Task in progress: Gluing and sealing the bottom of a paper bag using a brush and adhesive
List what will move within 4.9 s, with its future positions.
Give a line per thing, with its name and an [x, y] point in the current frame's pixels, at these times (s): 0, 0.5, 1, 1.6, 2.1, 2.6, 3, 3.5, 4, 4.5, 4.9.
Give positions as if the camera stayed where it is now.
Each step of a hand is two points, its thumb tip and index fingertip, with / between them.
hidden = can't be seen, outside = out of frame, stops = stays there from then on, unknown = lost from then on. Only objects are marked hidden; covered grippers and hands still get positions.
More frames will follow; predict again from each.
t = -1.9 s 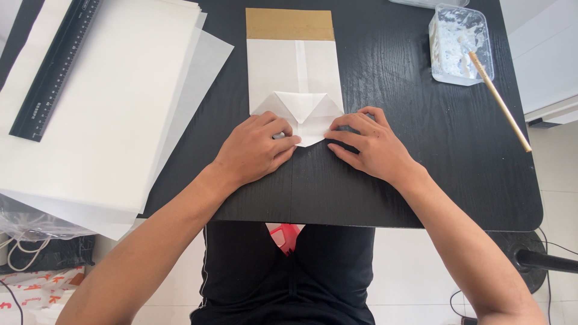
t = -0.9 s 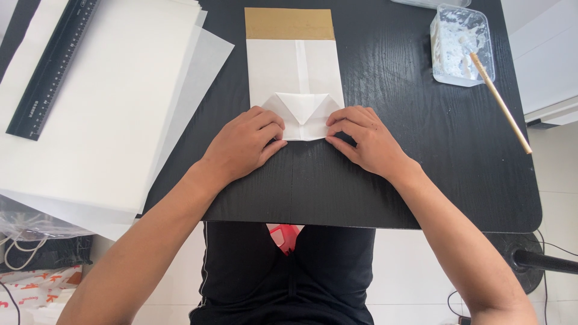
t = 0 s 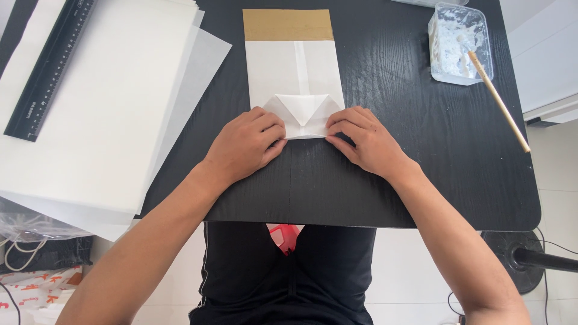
white paper bag with brown cardboard insert: [294, 77] [293, 75] [293, 73] [292, 73] [291, 72] [288, 70] [289, 70] [286, 69] [288, 67] [290, 64] [290, 61]
wooden-handled glue brush: [493, 92] [493, 92] [493, 92] [493, 92] [493, 92] [493, 92] [493, 92] [493, 92] [493, 92] [520, 79] [538, 20]
left hand: [284, 138]/[276, 138] [285, 133]/[275, 136] [285, 127]/[282, 127] [286, 126]/[282, 119] [282, 122]/[275, 126] [279, 121]/[274, 126] [280, 120]/[276, 124] [279, 120]/[276, 124] [280, 120]/[276, 124] [281, 131]/[281, 132] [280, 129]/[281, 130]
right hand: [328, 137]/[330, 136] [324, 131]/[326, 131] [325, 124]/[329, 124] [288, 158]/[285, 138] [278, 175]/[276, 141] [301, 164]/[312, 132] [308, 165]/[315, 134] [278, 166]/[289, 132] [341, 150]/[352, 124] [508, 85]/[527, 75] [558, 14]/[549, 20]

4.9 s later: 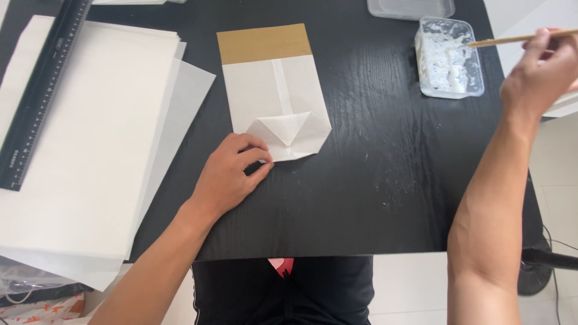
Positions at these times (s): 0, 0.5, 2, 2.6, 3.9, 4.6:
wooden-handled glue brush: [524, 38] [523, 41] [526, 45] [529, 30] [421, 175] [440, 182]
left hand: [268, 163]/[268, 164] [270, 163]/[271, 162] [270, 164]/[272, 163] [270, 165]/[272, 165] [283, 170]/[292, 155] [292, 173]/[296, 164]
right hand: [544, 31]/[536, 36] [519, 42]/[512, 41] [519, 48]/[507, 45] [565, 37]/[546, 33] [420, 171]/[417, 170] [440, 178]/[438, 176]

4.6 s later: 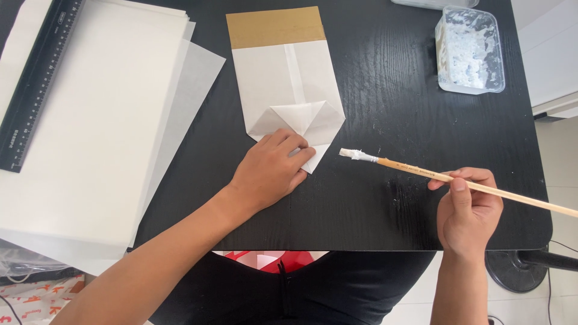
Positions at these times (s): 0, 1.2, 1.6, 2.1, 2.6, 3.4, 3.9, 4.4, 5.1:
wooden-handled glue brush: [461, 182] [464, 183] [477, 187] [476, 187] [477, 187] [477, 189] [469, 181] [446, 184] [435, 185]
left hand: [302, 165]/[307, 156] [323, 154]/[325, 146] [327, 145]/[320, 153] [328, 149]/[319, 159] [332, 156]/[318, 159] [336, 165]/[325, 162] [329, 166]/[322, 159] [307, 163]/[309, 154] [310, 164]/[306, 157]
right hand: [457, 177]/[455, 175] [459, 179]/[457, 177] [473, 183]/[471, 181] [472, 183]/[470, 180] [472, 184]/[470, 181] [471, 185]/[470, 181] [468, 179]/[465, 176] [444, 181]/[442, 179] [432, 182]/[429, 178]

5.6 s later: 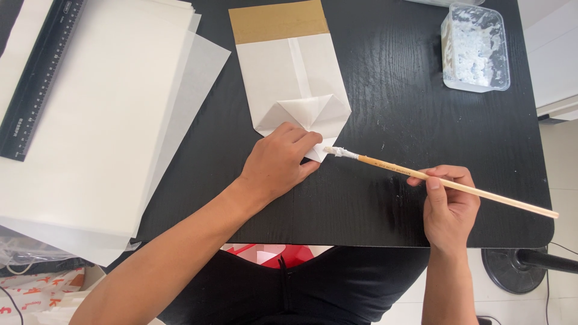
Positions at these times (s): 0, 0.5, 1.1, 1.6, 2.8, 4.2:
wooden-handled glue brush: [440, 181] [453, 176] [455, 180] [455, 183] [456, 175] [463, 149]
right hand: [432, 176]/[430, 174] [437, 169]/[438, 166] [433, 174]/[433, 170] [432, 176]/[431, 173] [433, 171]/[431, 167] [450, 143]/[444, 143]

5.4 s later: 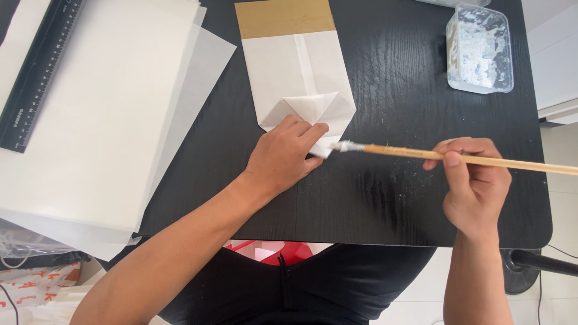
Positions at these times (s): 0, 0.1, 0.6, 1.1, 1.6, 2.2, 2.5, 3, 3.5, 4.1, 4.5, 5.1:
wooden-handled glue brush: [466, 160] [472, 157] [469, 158] [465, 161] [473, 155] [459, 168] [465, 161] [460, 165] [455, 177] [512, 139] [566, 67] [562, 46]
left hand: [318, 157]/[322, 131] [317, 156]/[322, 130] [317, 152]/[322, 131] [315, 153]/[321, 132] [314, 153]/[320, 132] [318, 154]/[321, 131] [315, 155]/[320, 131] [315, 156]/[320, 132] [313, 158]/[320, 132] [309, 156]/[318, 133] [300, 154]/[303, 133] [285, 146]/[285, 145]
right hand: [448, 152]/[443, 153] [447, 148]/[443, 148] [447, 148]/[442, 149] [440, 151]/[435, 151] [451, 146]/[446, 149] [435, 157]/[430, 160] [440, 151]/[435, 154] [437, 156]/[431, 157] [440, 167]/[436, 171] [521, 133]/[522, 135] outside [562, 45]/[560, 46]

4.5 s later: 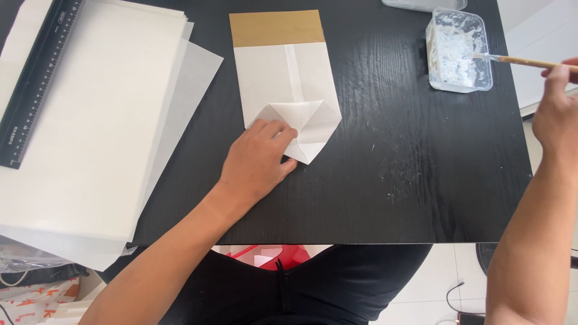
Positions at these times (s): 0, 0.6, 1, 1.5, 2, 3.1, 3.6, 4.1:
wooden-handled glue brush: [537, 63] [533, 44] [541, 38] [537, 37] [531, 30] [420, 108] [408, 119] [397, 124]
left hand: [289, 158]/[290, 137] [273, 151]/[273, 149] [273, 151]/[273, 150] [274, 151]/[275, 152] [273, 152]/[274, 152] [280, 156]/[276, 132] [288, 158]/[282, 118] [287, 157]/[282, 118]
right hand: [562, 63]/[554, 64] [533, 43]/[531, 44] [539, 39]/[538, 38] [531, 36]/[528, 36] [522, 32]/[521, 29] [418, 103]/[408, 106] [382, 122]/[374, 120] [367, 129]/[360, 127]

